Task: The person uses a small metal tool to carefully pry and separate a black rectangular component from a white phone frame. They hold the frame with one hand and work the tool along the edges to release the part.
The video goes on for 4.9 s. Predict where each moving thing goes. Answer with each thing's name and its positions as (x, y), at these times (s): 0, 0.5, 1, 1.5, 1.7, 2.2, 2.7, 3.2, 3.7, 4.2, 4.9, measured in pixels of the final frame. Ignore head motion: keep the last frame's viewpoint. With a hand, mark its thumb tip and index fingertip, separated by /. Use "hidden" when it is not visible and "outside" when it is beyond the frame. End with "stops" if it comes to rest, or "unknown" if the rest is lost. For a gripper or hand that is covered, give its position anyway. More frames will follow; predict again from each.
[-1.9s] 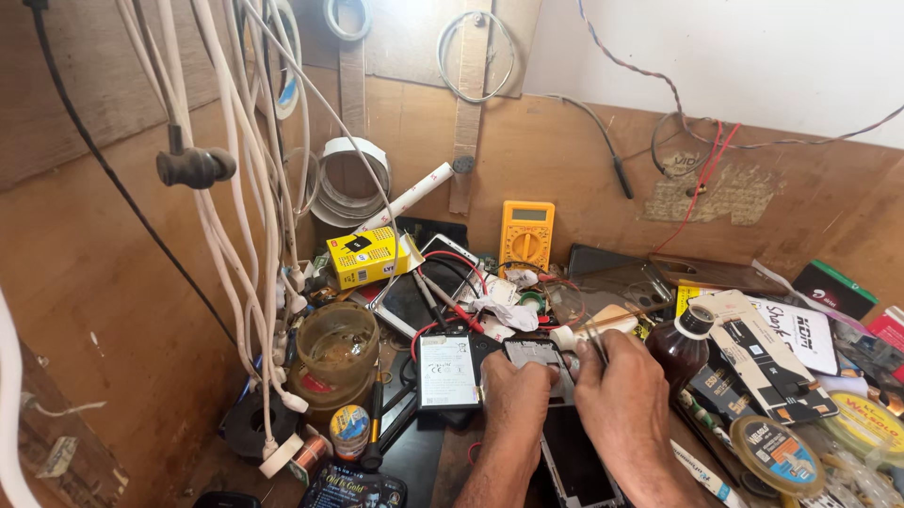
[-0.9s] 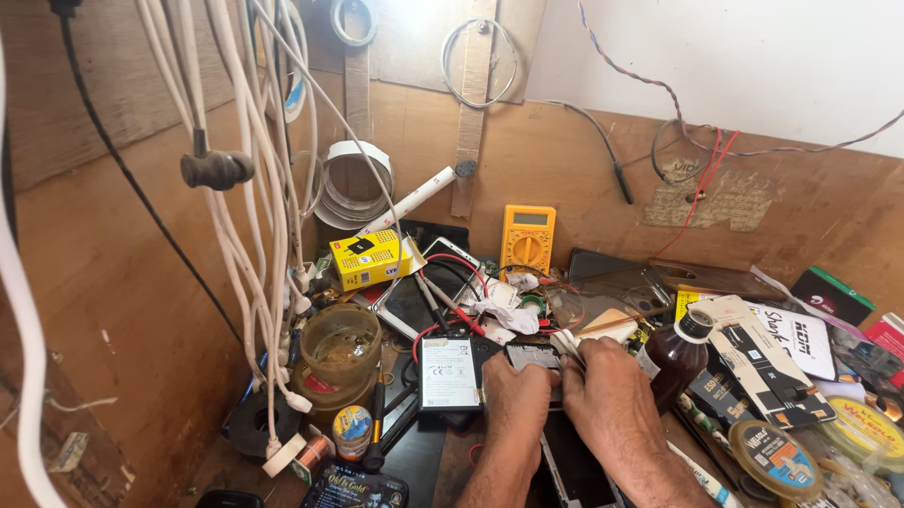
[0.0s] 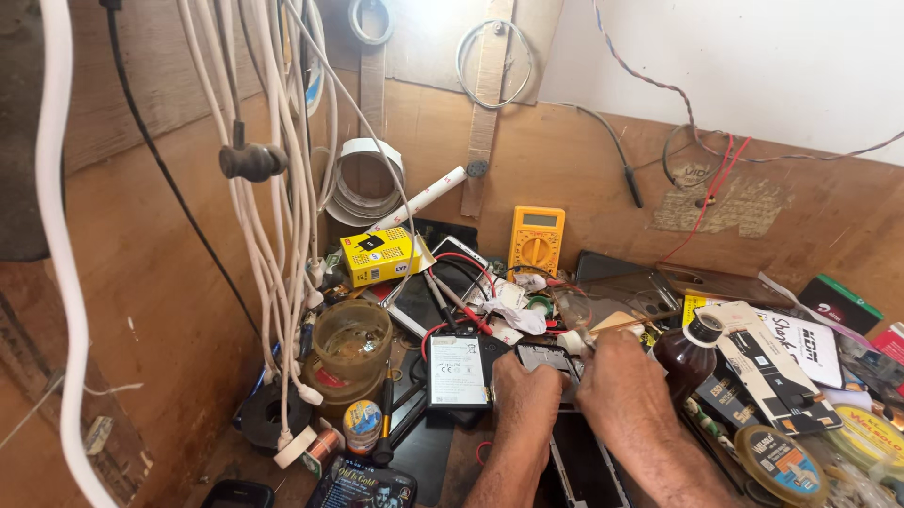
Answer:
white and black phone frame: (568, 436) (568, 432) (564, 431) (559, 433) (552, 430) (540, 429) (542, 441) (542, 440) (544, 437) (541, 421) (539, 422)
metal tweezers: (589, 343) (643, 294) (621, 380) (633, 393) (622, 410) (613, 409) (616, 429) (622, 458) (625, 460) (618, 436) (620, 437)
left hand: (561, 382)/(552, 362) (560, 377)/(547, 363) (560, 375)/(557, 347) (557, 372)/(563, 350) (555, 367)/(553, 349) (586, 440)/(503, 337) (543, 489)/(511, 398) (550, 492)/(514, 414) (556, 491)/(520, 418) (548, 466)/(514, 404) (546, 468)/(512, 395)
right hand: (589, 361)/(605, 358) (628, 295)/(642, 315) (615, 385)/(615, 366) (617, 388)/(628, 389) (591, 397)/(595, 416) (583, 397)/(580, 422) (607, 433)/(609, 405) (608, 466)/(608, 436) (612, 465)/(610, 433) (608, 439)/(604, 414) (614, 446)/(611, 415)

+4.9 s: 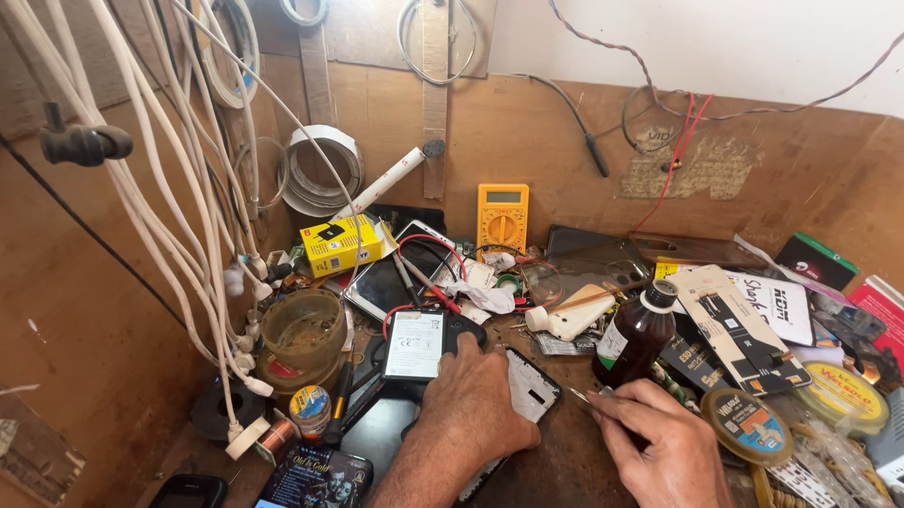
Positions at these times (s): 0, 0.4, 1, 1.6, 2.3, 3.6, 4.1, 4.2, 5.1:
metal tweezers: (602, 409) (601, 410) (597, 405) (603, 410) (599, 406) (593, 404) (594, 406) (595, 405) (578, 391)
right hand: (597, 418)/(592, 389) (598, 425)/(591, 397) (599, 418)/(583, 390) (604, 422)/(597, 400) (595, 418)/(590, 393) (599, 421)/(583, 391) (594, 417)/(584, 389) (594, 415)/(581, 388) (589, 409)/(575, 385)

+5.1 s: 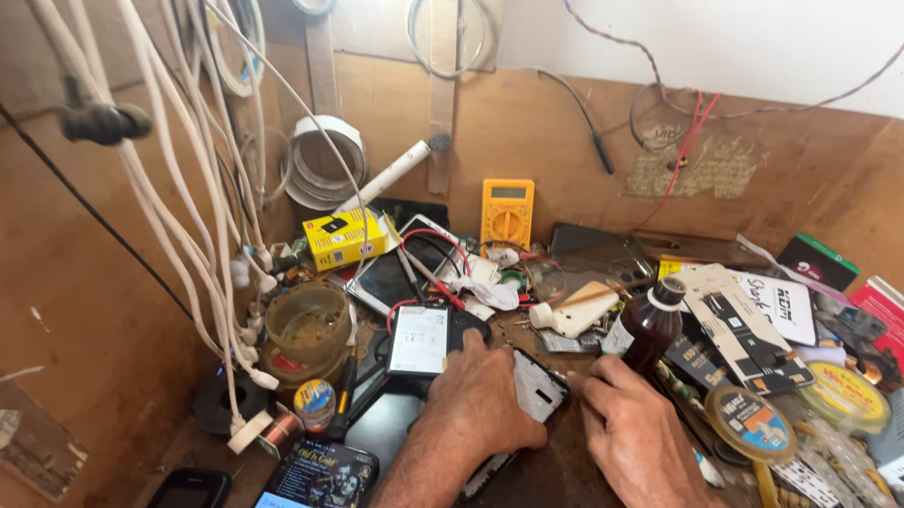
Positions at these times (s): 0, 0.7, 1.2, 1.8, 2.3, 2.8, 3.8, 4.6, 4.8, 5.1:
metal tweezers: (579, 388) (581, 391) (579, 388) (581, 390) (581, 389) (570, 378) (567, 369) (571, 373) (573, 379) (564, 372)
right hand: (590, 406)/(576, 383) (593, 414)/(574, 383) (585, 407)/(572, 376) (584, 408)/(574, 378) (588, 404)/(574, 376) (576, 396)/(565, 373) (572, 398)/(555, 367) (569, 390)/(560, 363) (578, 401)/(562, 368) (570, 390)/(560, 365)

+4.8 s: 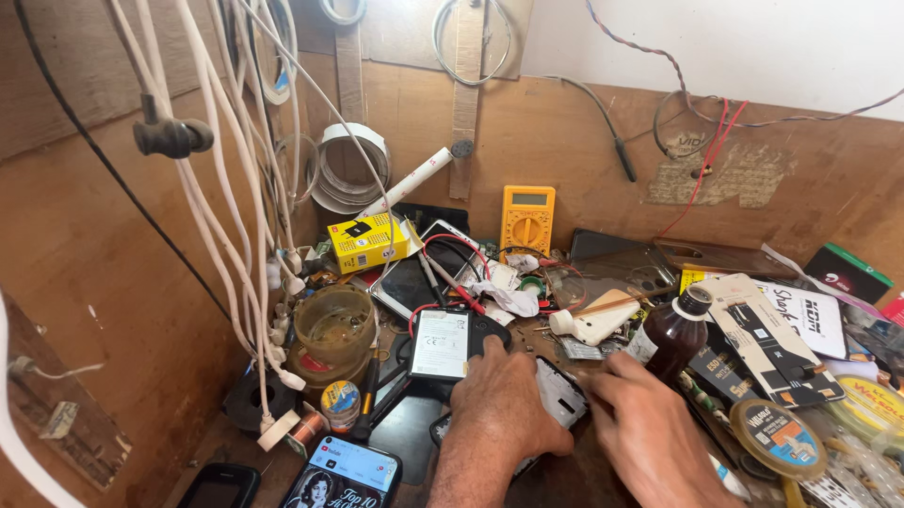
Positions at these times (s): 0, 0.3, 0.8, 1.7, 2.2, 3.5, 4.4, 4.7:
metal tweezers: (590, 387) (581, 379) (582, 383) (574, 377) (577, 377) (582, 378) (636, 418) (631, 424)
right hand: (596, 409)/(580, 375) (588, 398)/(577, 372) (592, 405)/(576, 376) (581, 395)/(567, 368) (579, 392)/(569, 365) (586, 395)/(572, 367) (630, 427)/(629, 404) (631, 434)/(624, 408)

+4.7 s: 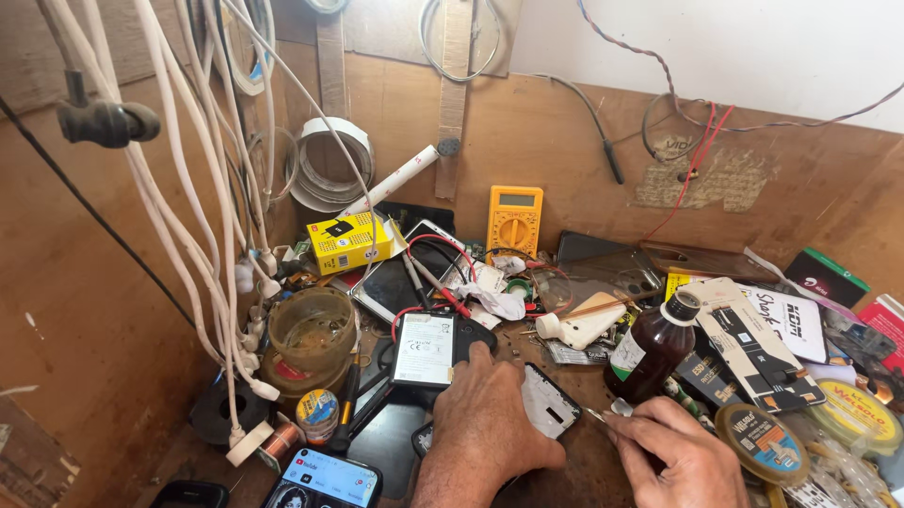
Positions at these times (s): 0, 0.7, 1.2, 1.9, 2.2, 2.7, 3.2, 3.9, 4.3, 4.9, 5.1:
metal tweezers: (616, 428) (607, 421) (598, 415) (591, 377) (573, 371) (586, 368) (606, 376) (605, 413) stops
right hand: (615, 437)/(609, 411) (609, 438)/(592, 406) (600, 429)/(587, 399) (557, 385)/(580, 387) (575, 394)/(580, 373) (590, 384)/(587, 361) (581, 381)/(600, 363) (607, 425)/(602, 399) (603, 426)/(596, 396) (611, 427)/(607, 405) (613, 426)/(608, 402)

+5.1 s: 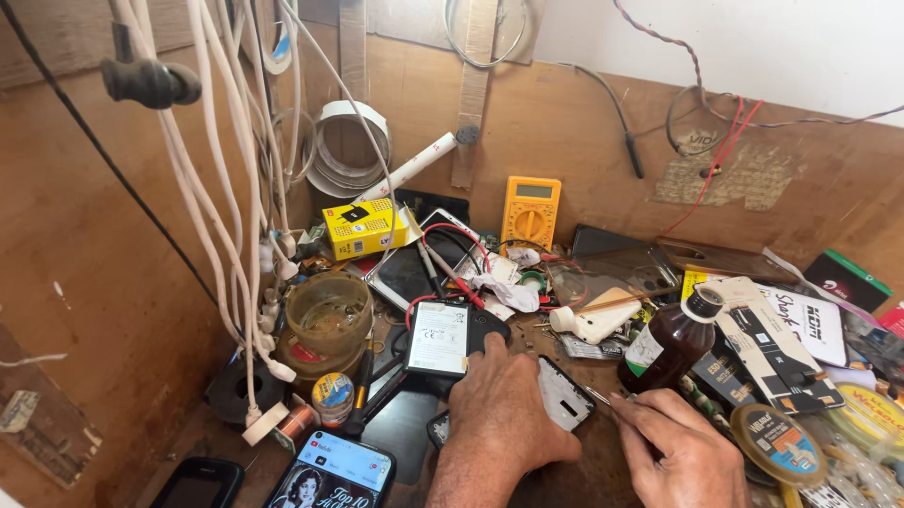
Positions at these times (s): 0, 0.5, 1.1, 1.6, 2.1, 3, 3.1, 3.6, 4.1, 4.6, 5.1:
metal tweezers: (614, 406) (609, 402) (615, 409) (616, 413) (620, 418) (622, 418) (622, 420) (617, 415) (604, 403) (581, 378) (572, 374)
right hand: (621, 422)/(617, 398) (609, 418)/(607, 394) (618, 425)/(609, 399) (616, 423)/(613, 398) (625, 436)/(621, 407) (632, 440)/(628, 417) (631, 442)/(628, 416) (615, 428)/(608, 402) (603, 413)/(602, 391) (579, 393)/(575, 370) (581, 385)/(574, 367)

